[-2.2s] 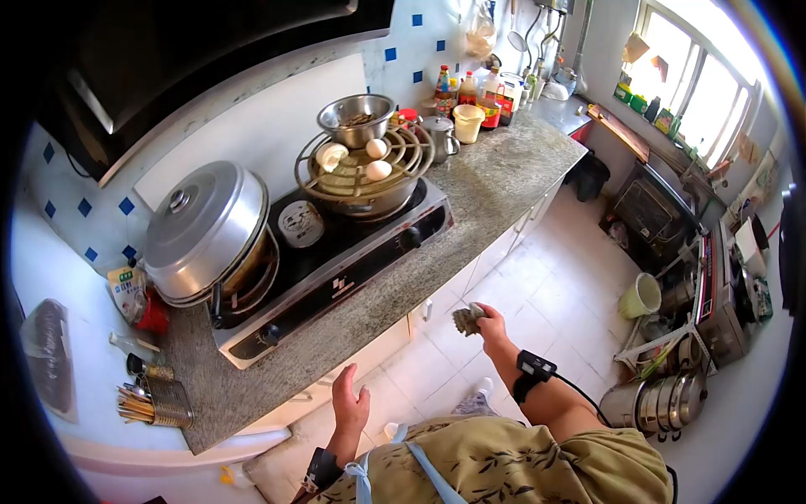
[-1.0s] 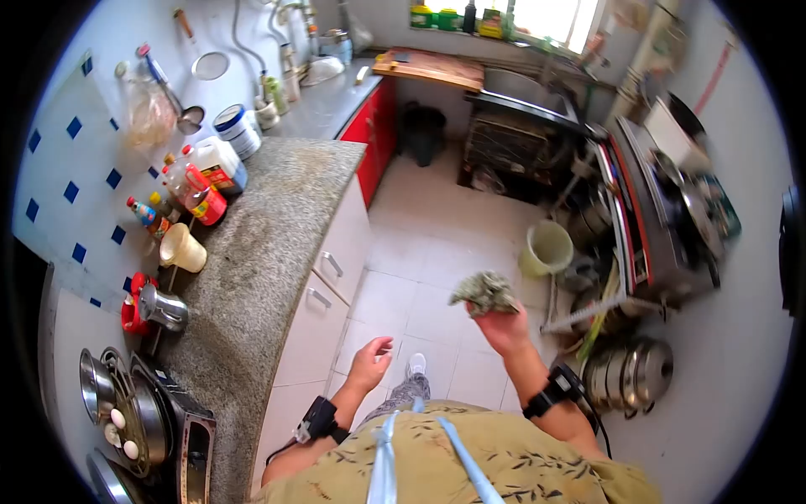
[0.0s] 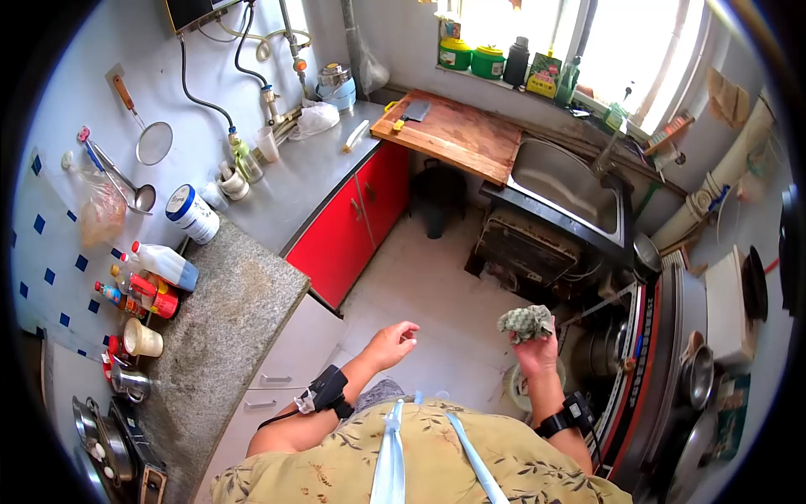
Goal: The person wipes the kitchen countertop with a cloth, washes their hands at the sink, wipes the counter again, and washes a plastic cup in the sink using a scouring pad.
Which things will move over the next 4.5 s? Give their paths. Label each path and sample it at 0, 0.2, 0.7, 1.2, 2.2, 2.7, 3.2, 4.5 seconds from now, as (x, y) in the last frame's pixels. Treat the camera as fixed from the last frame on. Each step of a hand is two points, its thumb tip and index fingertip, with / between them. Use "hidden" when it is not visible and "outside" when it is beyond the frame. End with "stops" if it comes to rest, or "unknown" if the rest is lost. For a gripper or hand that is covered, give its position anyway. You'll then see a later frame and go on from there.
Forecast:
green checked cloth: (525, 323) (522, 285) (576, 208) (607, 173) (434, 164) (286, 153) (269, 217) (274, 174)
left hand: (415, 341)/(416, 329) (419, 311)/(421, 300) (492, 200)/(496, 194) (537, 167)/(536, 164) (401, 195)/(397, 191) (307, 226)/(300, 223) (282, 275)/(262, 274) (298, 257)/(269, 257)
right hand: (555, 316)/(537, 310) (547, 278)/(531, 273) (591, 209)/(584, 204) (617, 168)/(610, 167) (444, 152)/(432, 155) (289, 150)/(278, 148) (284, 224)/(270, 218) (278, 175)/(273, 167)

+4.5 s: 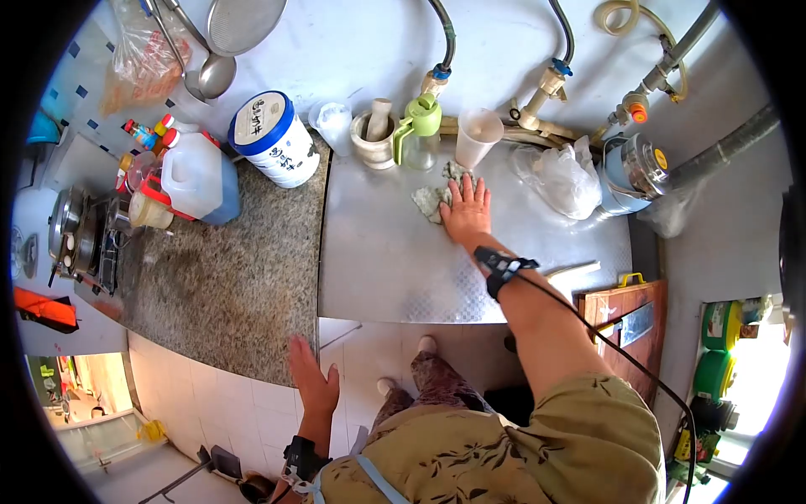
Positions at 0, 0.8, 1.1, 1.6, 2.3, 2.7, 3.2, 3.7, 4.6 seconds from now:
green checked cloth: (443, 194) (447, 209) (477, 174) (453, 277) (502, 208) (480, 285) (454, 196) (352, 192) (329, 280)
left hand: (332, 369)/(302, 340) (361, 332)/(344, 296) (367, 328)/(355, 292) (368, 330)/(354, 296) (370, 334)/(357, 296) (368, 335)/(354, 295) (368, 335)/(356, 298) (371, 336)/(355, 297) (339, 358)/(341, 347)
right hand: (444, 204)/(454, 180) (454, 213)/(462, 188) (480, 177)/(495, 159) (450, 306)/(456, 275) (494, 222)/(515, 204) (470, 305)/(492, 281) (442, 204)/(465, 187) (348, 208)/(346, 183) (340, 315)/(329, 291)

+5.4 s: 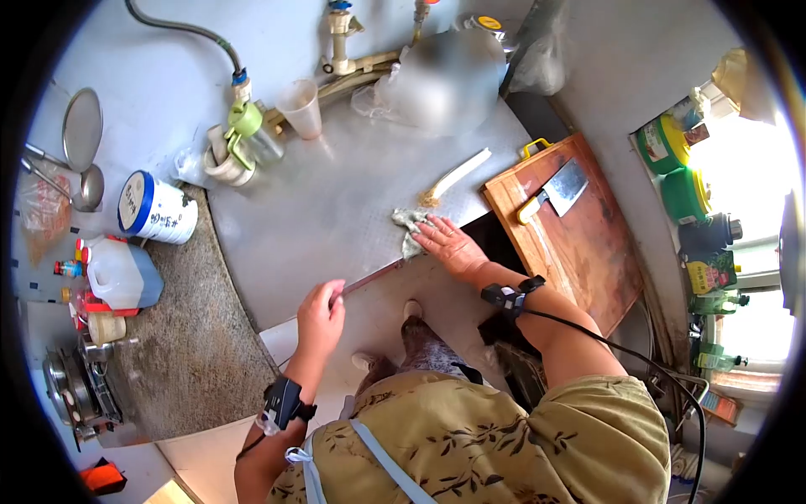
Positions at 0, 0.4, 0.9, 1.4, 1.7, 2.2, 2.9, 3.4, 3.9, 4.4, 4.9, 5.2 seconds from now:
green checked cloth: (411, 231) (419, 224) (429, 215) (471, 131) (475, 125) (405, 200) (439, 199) (353, 128) (343, 167) (477, 122) (444, 134) (323, 225)
white scallion stalk: (457, 176) (462, 171) (391, 163) (290, 272) (286, 272) (290, 253) (289, 260) (280, 273) (296, 266) (297, 268) (289, 271) (272, 279)
left hand: (339, 299)/(341, 285) (448, 192)/(442, 174) (374, 190)/(368, 184) (297, 307)/(290, 305) (296, 308)/(289, 306) (297, 289)/(292, 288) (296, 299)/(290, 296) (292, 310)/(286, 308) (308, 307)/(302, 304) (308, 309)/(303, 306) (299, 311)/(294, 309) (285, 319)/(279, 317)
right hand: (441, 251)/(416, 233) (434, 254)/(417, 234) (452, 232)/(433, 214) (485, 129)/(483, 114) (455, 136)/(474, 121) (410, 223)/(411, 197) (432, 230)/(435, 205) (351, 131)/(349, 114) (358, 205)/(345, 187) (472, 122)/(486, 111) (426, 154)/(441, 136) (337, 257)/(329, 232)

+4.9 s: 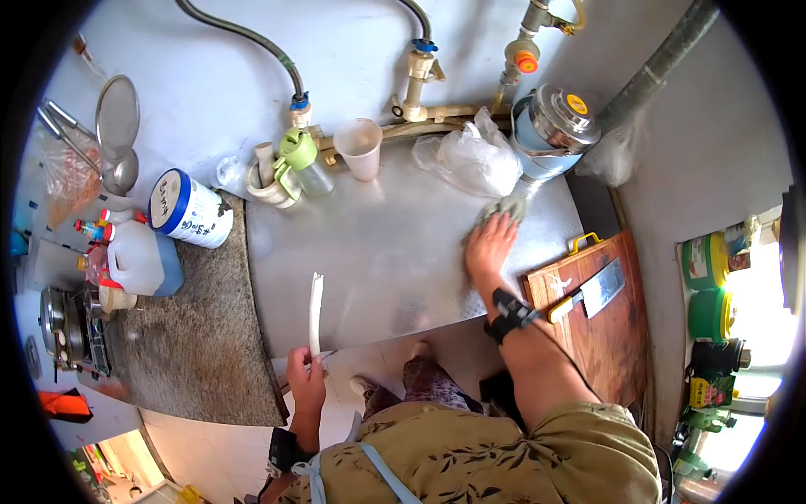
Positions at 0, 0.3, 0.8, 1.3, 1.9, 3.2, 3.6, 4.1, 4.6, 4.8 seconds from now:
green checked cloth: (501, 212) (359, 279) (448, 286) (476, 303) (497, 428) (589, 459) (587, 474) (583, 492) (623, 484) (627, 480)
white scallion stalk: (315, 315) (294, 320) (236, 344) (296, 309) (414, 310) (588, 342) stops
left hand: (317, 358)/(312, 354) (302, 362)/(296, 359) (259, 377)/(255, 374) (305, 346)/(300, 345) (393, 338)/(392, 335) (563, 358)/(569, 344) (597, 389)/(609, 373) unknown
right hand: (478, 229)/(497, 212) (365, 314)/(363, 287) (460, 314)/(455, 292) (475, 335)/(474, 320) (511, 430)/(513, 415) (602, 460)/(601, 452) unknown

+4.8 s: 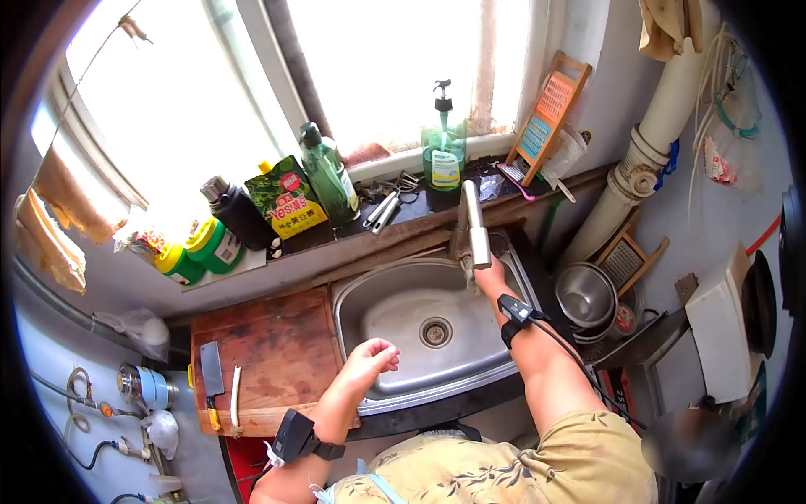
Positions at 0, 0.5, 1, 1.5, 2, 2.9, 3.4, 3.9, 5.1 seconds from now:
green checked cloth: (469, 268) (465, 299) (464, 317) (470, 306) (472, 304) (475, 311) (477, 315) hidden hidden
left hand: (396, 350)/(397, 353) (442, 324)/(440, 325) (464, 296)/(457, 292) (476, 287)/(481, 280) (473, 288)/(481, 287) (459, 278)/(468, 284) (486, 280)/(484, 288) (459, 281)/(458, 296) (426, 321)/(426, 323)
right hand: (475, 264)/(479, 253) (482, 280)/(468, 280) (469, 302)/(468, 291) (475, 285)/(471, 272) (482, 278)/(479, 270) (453, 300)/(459, 281) (479, 295)/(473, 282) (501, 280)/(491, 280) (429, 299)/(423, 296)

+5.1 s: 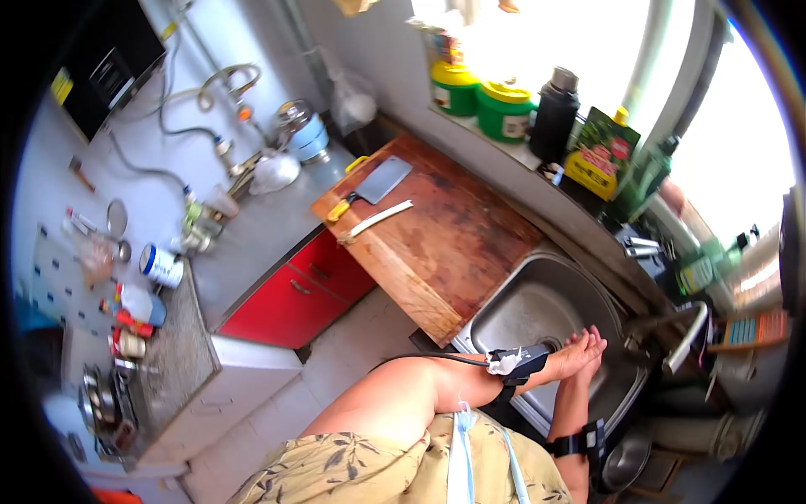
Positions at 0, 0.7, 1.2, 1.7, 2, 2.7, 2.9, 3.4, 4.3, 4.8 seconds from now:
green checked cloth: hidden hidden (387, 274) (225, 285) (220, 259) (205, 254) (201, 256) (201, 262) (190, 260) (241, 212)
left hand: (586, 349)/(574, 347) (443, 281)/(453, 282) (244, 285)/(251, 285) (219, 289)/(224, 287) (205, 271)/(206, 271) (201, 285)/(197, 288) (207, 295)/(207, 294) (203, 312)/(205, 310) (200, 310)/(202, 308) (211, 260)/(211, 255)
right hand: (597, 336)/(593, 327) (569, 325)/(558, 337) (388, 271)/(393, 249) (217, 273)/(213, 275) (224, 236)/(221, 240) (222, 251)/(217, 236) (219, 268)/(210, 258) (208, 273)/(204, 264) (200, 271)/(196, 265) (256, 219)/(252, 213)

